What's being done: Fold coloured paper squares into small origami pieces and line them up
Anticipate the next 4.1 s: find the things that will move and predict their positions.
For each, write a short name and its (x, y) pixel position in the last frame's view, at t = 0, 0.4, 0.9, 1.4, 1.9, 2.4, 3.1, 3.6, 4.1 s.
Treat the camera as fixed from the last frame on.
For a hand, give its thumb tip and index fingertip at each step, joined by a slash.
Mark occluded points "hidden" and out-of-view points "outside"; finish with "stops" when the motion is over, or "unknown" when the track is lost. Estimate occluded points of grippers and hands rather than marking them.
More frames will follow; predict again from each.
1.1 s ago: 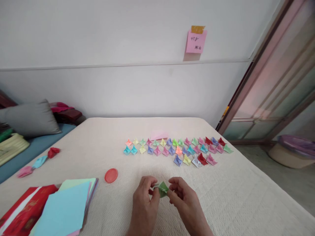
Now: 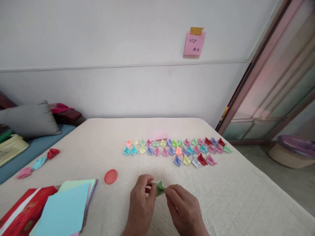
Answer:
light green origami boat: (159, 188) (159, 188) (158, 191) (169, 169) (167, 162) (168, 163) (168, 161) stops
left hand: (153, 183)/(155, 180) (153, 181)/(152, 178) (154, 181)/(155, 181) (156, 183)/(157, 181) (159, 186)/(160, 187) (159, 189)/(161, 190) unknown
right hand: (170, 194)/(164, 196) (170, 193)/(165, 197) (168, 196)/(164, 202) (178, 177)/(172, 177) (172, 167)/(168, 165) (171, 172)/(167, 171) (170, 174)/(166, 165) stops

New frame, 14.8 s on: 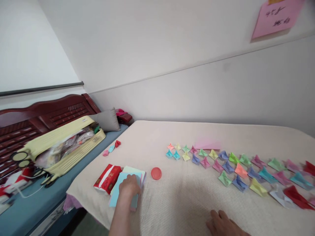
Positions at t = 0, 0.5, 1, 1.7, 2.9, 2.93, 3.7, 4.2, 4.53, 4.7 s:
light blue paper square: (123, 191) (123, 190) (141, 168) (212, 190) (204, 191) (205, 192) (210, 186) (204, 189) (204, 193) (207, 199)
left hand: (138, 185)/(135, 181) (136, 183)/(134, 181) (140, 172)/(143, 174) (187, 193)/(193, 183) (194, 185)/(197, 179) (194, 185)/(197, 180) (189, 177)/(196, 180) (194, 183)/(196, 181) (196, 187)/(198, 190) (200, 193)/(201, 199)

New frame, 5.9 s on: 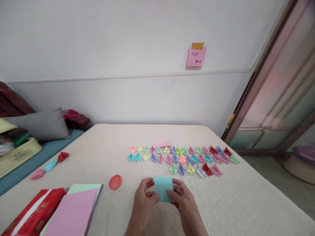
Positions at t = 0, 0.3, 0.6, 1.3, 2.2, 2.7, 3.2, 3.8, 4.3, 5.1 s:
light blue paper square: (163, 189) (164, 190) (162, 193) (167, 193) (166, 193) (166, 191) (163, 187) (165, 187) (164, 189) (163, 183)
left hand: (159, 193)/(155, 180) (160, 191)/(154, 176) (157, 188)/(153, 177) (161, 187)/(162, 193) (157, 184)/(159, 194) (163, 191)/(163, 198) (160, 189)/(159, 195) (153, 181)/(156, 185) (159, 189)/(157, 184) (159, 193)/(161, 193)
right hand: (168, 188)/(170, 181) (169, 190)/(172, 179) (167, 193)/(167, 183) (170, 188)/(171, 184) (173, 184)/(174, 193) (173, 184)/(174, 192) (168, 191)/(169, 191) (168, 192)/(167, 189) (167, 194)/(165, 189) (171, 188)/(176, 176)

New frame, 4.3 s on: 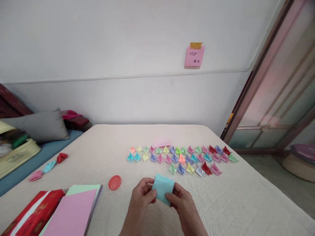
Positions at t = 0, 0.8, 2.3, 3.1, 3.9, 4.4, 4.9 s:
light blue paper square: (163, 189) (162, 183) (159, 180) (159, 180) (160, 180) (167, 184) (161, 186)
left hand: (158, 189)/(156, 184) (159, 193)/(160, 193) (160, 191)/(162, 183) (158, 189)/(148, 170) (151, 181)/(157, 183) (158, 187)/(162, 191) (158, 189)/(157, 190)
right hand: (166, 194)/(165, 189) (170, 187)/(175, 175) (168, 188)/(173, 198) (164, 190)/(169, 198) (167, 189)/(170, 179) (170, 189)/(172, 192) (168, 188)/(172, 198)

